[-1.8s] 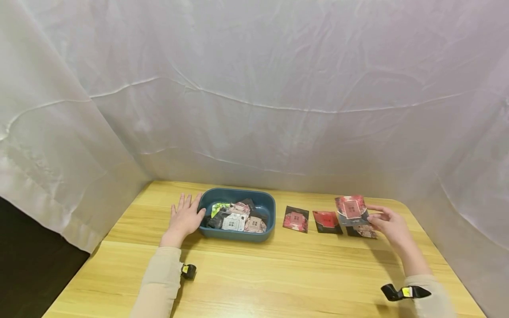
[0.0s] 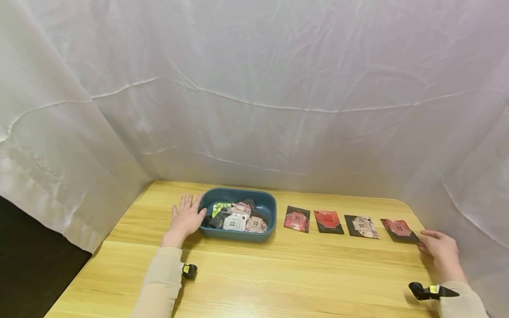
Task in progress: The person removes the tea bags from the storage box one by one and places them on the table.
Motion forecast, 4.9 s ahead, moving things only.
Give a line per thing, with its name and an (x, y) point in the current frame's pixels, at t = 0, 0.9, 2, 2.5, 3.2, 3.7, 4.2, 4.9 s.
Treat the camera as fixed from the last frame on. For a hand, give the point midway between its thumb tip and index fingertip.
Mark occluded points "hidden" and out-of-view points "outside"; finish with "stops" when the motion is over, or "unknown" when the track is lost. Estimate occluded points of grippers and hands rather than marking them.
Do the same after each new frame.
right hand: (418, 235) (400, 221) (322, 204) (290, 202) (249, 203) (240, 210) (241, 210) (243, 214)

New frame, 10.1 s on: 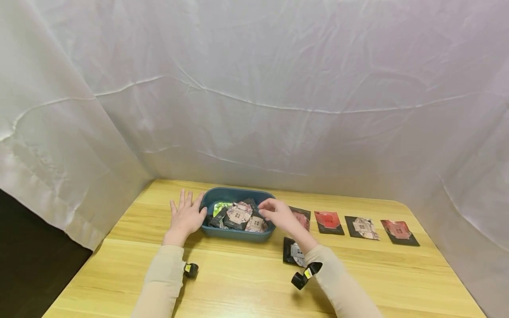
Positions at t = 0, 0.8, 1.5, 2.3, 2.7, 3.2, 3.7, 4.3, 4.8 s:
right hand: (260, 210) (247, 209) (245, 209) (246, 207) (246, 209) (242, 212) (240, 216) (243, 213) (251, 207)

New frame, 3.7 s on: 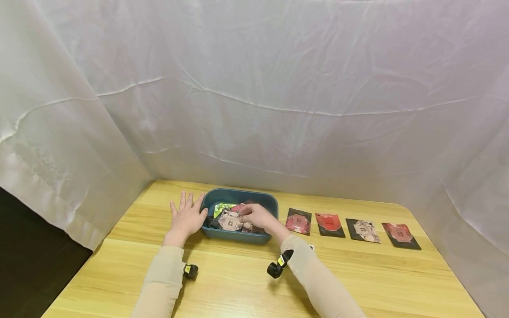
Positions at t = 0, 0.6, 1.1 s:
pale pink and black tea bag: (231, 222) (233, 221) (239, 216)
right hand: (240, 218) (243, 214) (251, 209)

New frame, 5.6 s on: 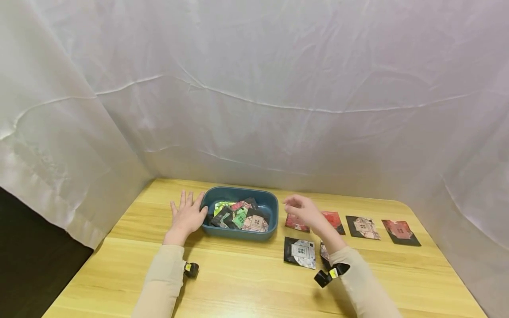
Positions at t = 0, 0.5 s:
right hand: (285, 205) (261, 203)

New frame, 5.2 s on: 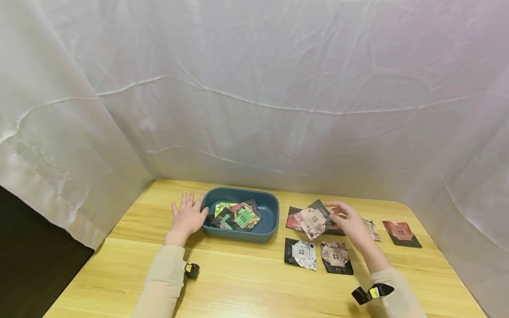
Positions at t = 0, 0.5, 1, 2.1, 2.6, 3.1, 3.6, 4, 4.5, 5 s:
pale pink and black tea bag: (315, 219) (341, 229) (366, 246) (376, 262) stops
right hand: (329, 208) (358, 222) (381, 240) (398, 256) (386, 242) (352, 225) (319, 213) (297, 209) (271, 205) (254, 207)

